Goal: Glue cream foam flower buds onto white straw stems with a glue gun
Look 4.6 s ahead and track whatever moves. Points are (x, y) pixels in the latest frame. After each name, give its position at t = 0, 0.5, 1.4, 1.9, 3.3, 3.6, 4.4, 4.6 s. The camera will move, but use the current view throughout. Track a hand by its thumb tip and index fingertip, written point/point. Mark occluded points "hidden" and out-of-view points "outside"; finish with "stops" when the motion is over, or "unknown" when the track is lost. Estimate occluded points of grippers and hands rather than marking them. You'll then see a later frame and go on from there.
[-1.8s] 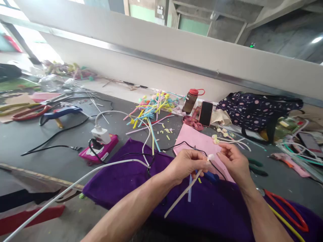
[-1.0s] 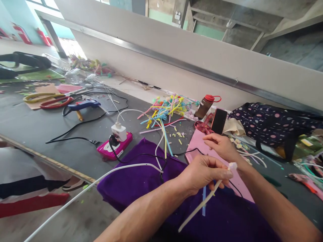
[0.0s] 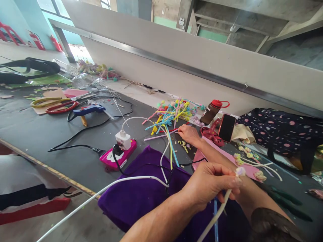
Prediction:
white stem with flower bud: (222, 207) (219, 198) (220, 209) (226, 212) (220, 204) (224, 205) (232, 205) (232, 207)
red and yellow handled scissors: outside outside outside outside hidden hidden (252, 205) (249, 201)
small pale pink petal piece: hidden (194, 135) (226, 165) (228, 166) (228, 159) (227, 156) hidden hidden
left hand: (245, 180)/(239, 187) (233, 166)/(231, 176) (228, 161)/(223, 165) (231, 165)/(225, 172) (226, 160)/(220, 166) (224, 158)/(219, 164) stops
right hand: (179, 132)/(178, 133) (197, 138)/(194, 136) (234, 171)/(227, 169) (235, 168)/(229, 167) unknown

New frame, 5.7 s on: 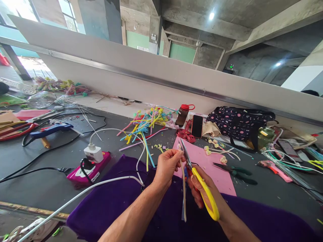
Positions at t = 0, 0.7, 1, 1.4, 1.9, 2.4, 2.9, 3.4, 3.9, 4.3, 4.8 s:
white stem with flower bud: (184, 183) (183, 184) (182, 181) (187, 198) (190, 201) (191, 200) (192, 198) (190, 200) (190, 201) (190, 200) (190, 204)
red and yellow handled scissors: (197, 175) (198, 172) (211, 180) (247, 208) (268, 205) stops
left hand: (183, 151)/(183, 159) (183, 151)/(181, 158) (180, 149)/(180, 156) (190, 158)/(190, 167) (195, 162)/(193, 172) (199, 165)/(196, 174) (200, 167)/(196, 174) stops
right hand: (190, 176)/(188, 174) (191, 172)/(191, 174) (206, 180)/(202, 173) (251, 218)/(247, 200) (229, 188)/(223, 184) (200, 169)/(200, 172) (202, 170)/(202, 173) (202, 171)/(200, 172) (203, 176)/(203, 175) (202, 169)/(199, 169) (201, 172)/(201, 174)

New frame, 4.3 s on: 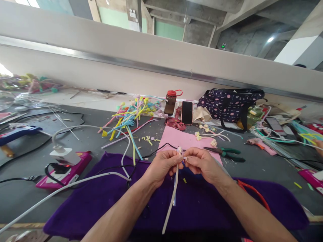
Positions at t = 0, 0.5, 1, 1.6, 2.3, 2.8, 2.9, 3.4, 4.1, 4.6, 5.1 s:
white stem with flower bud: (175, 190) (175, 194) (168, 194) (159, 190) (158, 194) (157, 195) (157, 195) (157, 196) (156, 195) stops
left hand: (184, 156)/(181, 164) (185, 158)/(182, 166) (183, 157)/(180, 166) (186, 164)/(186, 172) (188, 172)/(186, 178) (187, 173)/(186, 178) (187, 173)/(186, 178) (186, 173)/(185, 179) (186, 175)/(186, 180) (186, 176)/(186, 181) (187, 172)/(187, 180)
right hand: (187, 158)/(185, 158) (186, 161)/(187, 162) (188, 160)/(186, 162) (194, 157)/(192, 158) (193, 163)/(193, 166) (193, 165)/(193, 169) (194, 165)/(193, 168) (193, 166)/(193, 171) (193, 169)/(193, 174) (193, 169)/(192, 174) (195, 168)/(187, 164)

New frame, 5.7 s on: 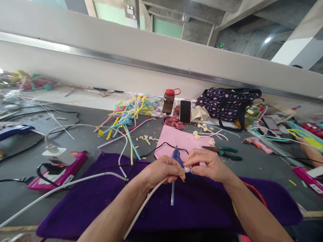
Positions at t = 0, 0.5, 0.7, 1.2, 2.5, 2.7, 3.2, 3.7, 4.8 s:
left hand: (185, 172)/(185, 179) (185, 173)/(185, 180) (186, 175)/(186, 182) (186, 178)/(186, 183) (187, 175)/(187, 182) (187, 174)/(186, 182) (185, 173)/(186, 180) (186, 172)/(186, 179) (187, 165)/(185, 173)
right hand: (192, 172)/(184, 167) (192, 170)/(185, 166) (193, 164)/(188, 163) (191, 169)/(190, 172) (191, 170)/(192, 173) (191, 171)/(192, 173) (190, 169)/(192, 173) (190, 166)/(190, 171) (188, 171)/(184, 162)

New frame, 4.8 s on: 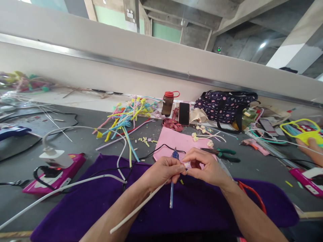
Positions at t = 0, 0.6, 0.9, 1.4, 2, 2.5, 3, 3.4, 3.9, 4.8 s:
white stem with flower bud: (149, 198) (150, 198) (150, 199) (158, 195) (161, 193) (162, 193) (162, 194) (161, 193) (161, 193) (163, 195)
left hand: (186, 167)/(184, 175) (186, 166)/(185, 174) (187, 165)/(185, 174) (184, 164)/(179, 167) (185, 165)/(179, 168) (185, 166)/(181, 168) (185, 166)/(181, 169) (186, 166)/(181, 170) (183, 160)/(178, 167) (185, 163)/(181, 168)
right hand: (188, 173)/(183, 164) (187, 168)/(183, 164) (188, 169)/(182, 162) (190, 159)/(187, 155) (188, 162)/(186, 162) (188, 162)/(187, 164) (187, 163)/(187, 165) (187, 163)/(186, 166) (189, 158)/(186, 164) (186, 162)/(186, 164)

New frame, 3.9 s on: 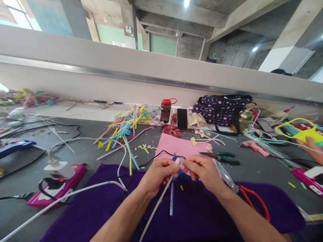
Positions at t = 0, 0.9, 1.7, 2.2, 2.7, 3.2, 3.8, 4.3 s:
white stem with flower bud: (160, 199) (163, 201) (162, 202) (162, 202) (163, 199) (164, 202) (166, 203) (163, 202)
left hand: (180, 165)/(177, 172) (182, 168)/(179, 174) (183, 169)/(179, 174) (183, 169)/(180, 175) (177, 161)/(179, 169) (180, 165)/(182, 173) (183, 168)/(182, 176) (179, 163)/(184, 172)
right hand: (186, 163)/(184, 169) (184, 167)/(184, 169) (184, 168)/(183, 170) (183, 167)/(183, 171) (183, 170)/(184, 173) (187, 162)/(186, 162) (186, 169)/(183, 169) (188, 163)/(189, 165)

